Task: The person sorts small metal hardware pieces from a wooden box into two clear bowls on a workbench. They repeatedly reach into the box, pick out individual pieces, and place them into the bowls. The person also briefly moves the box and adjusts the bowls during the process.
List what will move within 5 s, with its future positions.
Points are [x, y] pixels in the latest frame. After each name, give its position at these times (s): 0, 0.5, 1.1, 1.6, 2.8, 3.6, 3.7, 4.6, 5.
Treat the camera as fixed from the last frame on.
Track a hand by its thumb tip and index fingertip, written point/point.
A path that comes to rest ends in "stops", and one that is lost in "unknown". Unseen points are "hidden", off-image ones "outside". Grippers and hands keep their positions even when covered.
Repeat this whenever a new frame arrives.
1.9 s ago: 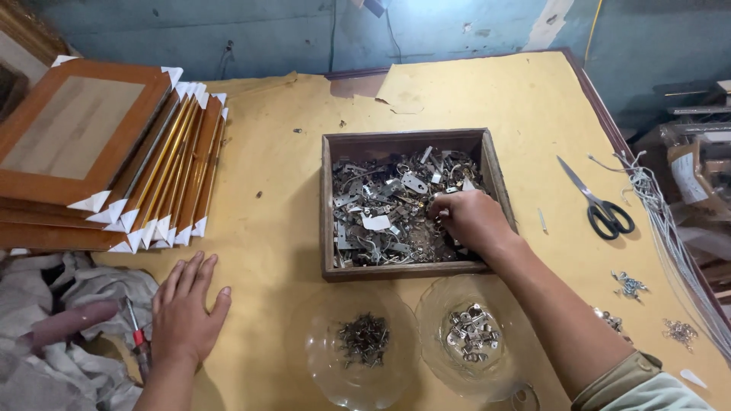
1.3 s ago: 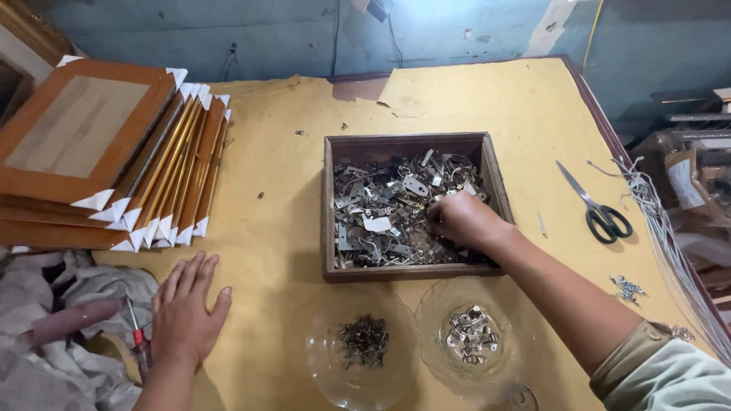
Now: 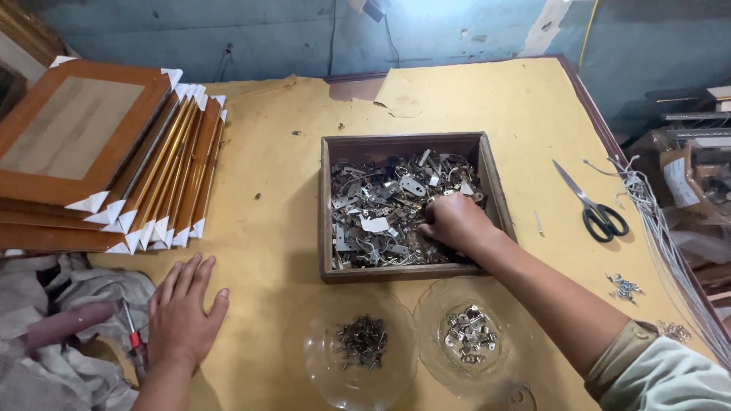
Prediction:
right hand: [421, 229]/[432, 232] [428, 242]/[438, 242] [428, 247]/[424, 241] [429, 226]/[426, 222] [442, 209]/[429, 209] [431, 210]/[424, 211] [430, 211]/[423, 211] [465, 231]/[447, 236] [386, 242]/[379, 232]

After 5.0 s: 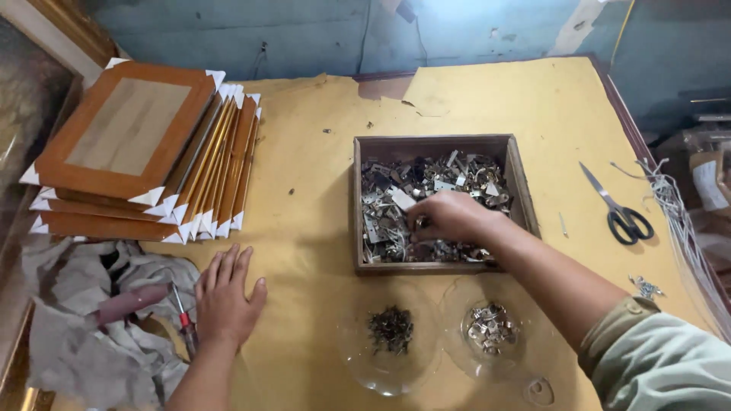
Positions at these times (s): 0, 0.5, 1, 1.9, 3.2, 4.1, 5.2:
right hand: [415, 240]/[408, 230] [404, 251]/[382, 217] [471, 185]/[456, 182] [451, 219]/[422, 210] [424, 230]/[412, 224] [418, 214]/[420, 216] [424, 228]/[419, 225]

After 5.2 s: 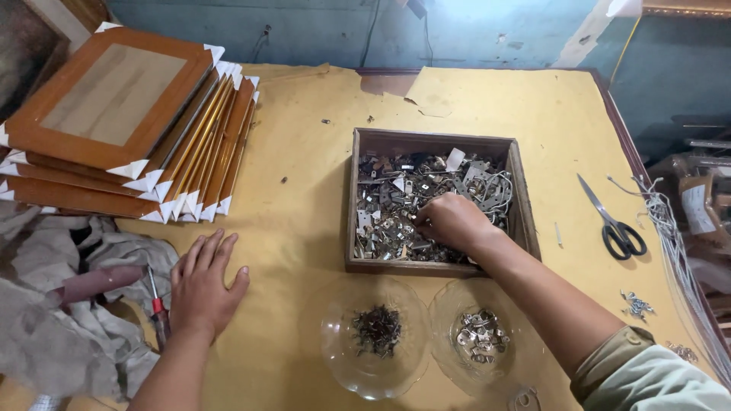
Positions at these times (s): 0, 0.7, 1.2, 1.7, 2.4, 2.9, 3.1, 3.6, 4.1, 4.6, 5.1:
right hand: [420, 228]/[415, 225] [408, 228]/[417, 225] [392, 262]/[381, 291] [438, 220]/[417, 219] [435, 220]/[432, 220] [408, 241]/[410, 238] [407, 243]/[411, 242] [389, 226]/[378, 233] [433, 224]/[423, 228] [448, 249]/[449, 246] [413, 248]/[414, 244]

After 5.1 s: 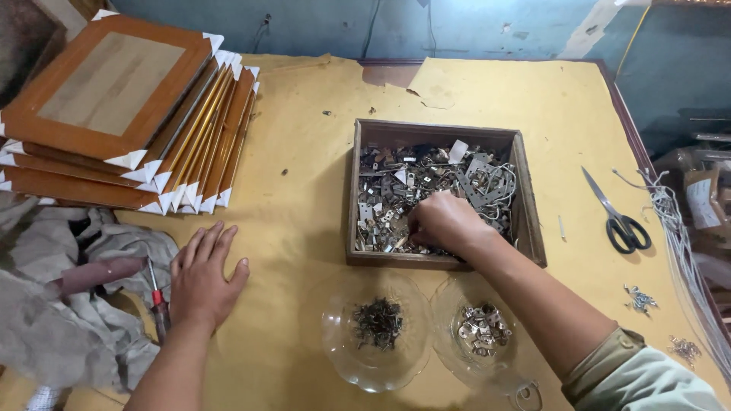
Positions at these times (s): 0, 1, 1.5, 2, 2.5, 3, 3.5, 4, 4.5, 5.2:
right hand: [413, 240]/[414, 236] [528, 266]/[519, 270] [407, 234]/[410, 228] [411, 226]/[411, 224] [518, 258]/[510, 260] [426, 223]/[415, 219] [415, 230]/[419, 225] [512, 263]/[498, 260] [426, 229]/[419, 219] [416, 228]/[408, 223]

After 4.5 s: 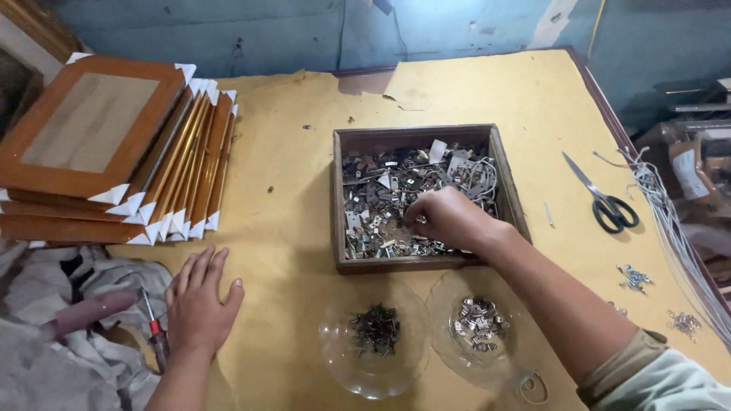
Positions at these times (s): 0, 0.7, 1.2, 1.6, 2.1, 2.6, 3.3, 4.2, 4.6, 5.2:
small metal hardware piece: hidden hidden hidden [391, 240] [403, 207] [431, 211] [524, 331] hidden hidden hidden
left hand: [236, 286]/[225, 251] [236, 286]/[224, 252] [234, 285]/[223, 253] [235, 286]/[224, 252] [234, 285]/[222, 251] [229, 272]/[225, 251] [491, 358]/[486, 346] [303, 338]/[308, 330] [333, 291]/[340, 290] [413, 224]/[418, 223]
right hand: [411, 232]/[404, 223] [403, 231]/[394, 228] [398, 231]/[394, 227] [392, 241]/[393, 241] [399, 207]/[399, 218] [434, 211]/[422, 215] [528, 322]/[515, 326] [478, 309]/[440, 261] [506, 219]/[523, 182] [518, 244]/[512, 212]

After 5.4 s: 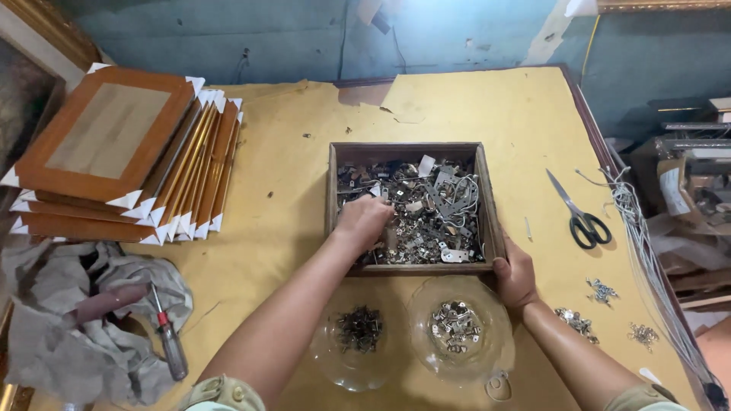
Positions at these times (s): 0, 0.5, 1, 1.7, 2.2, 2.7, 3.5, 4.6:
left hand: [386, 224]/[387, 224] [384, 219]/[385, 220] [398, 237]/[400, 237] [401, 227]/[399, 232] [408, 231]/[403, 236] [402, 230]/[401, 232] [372, 315]/[372, 310] [387, 242]/[393, 234]

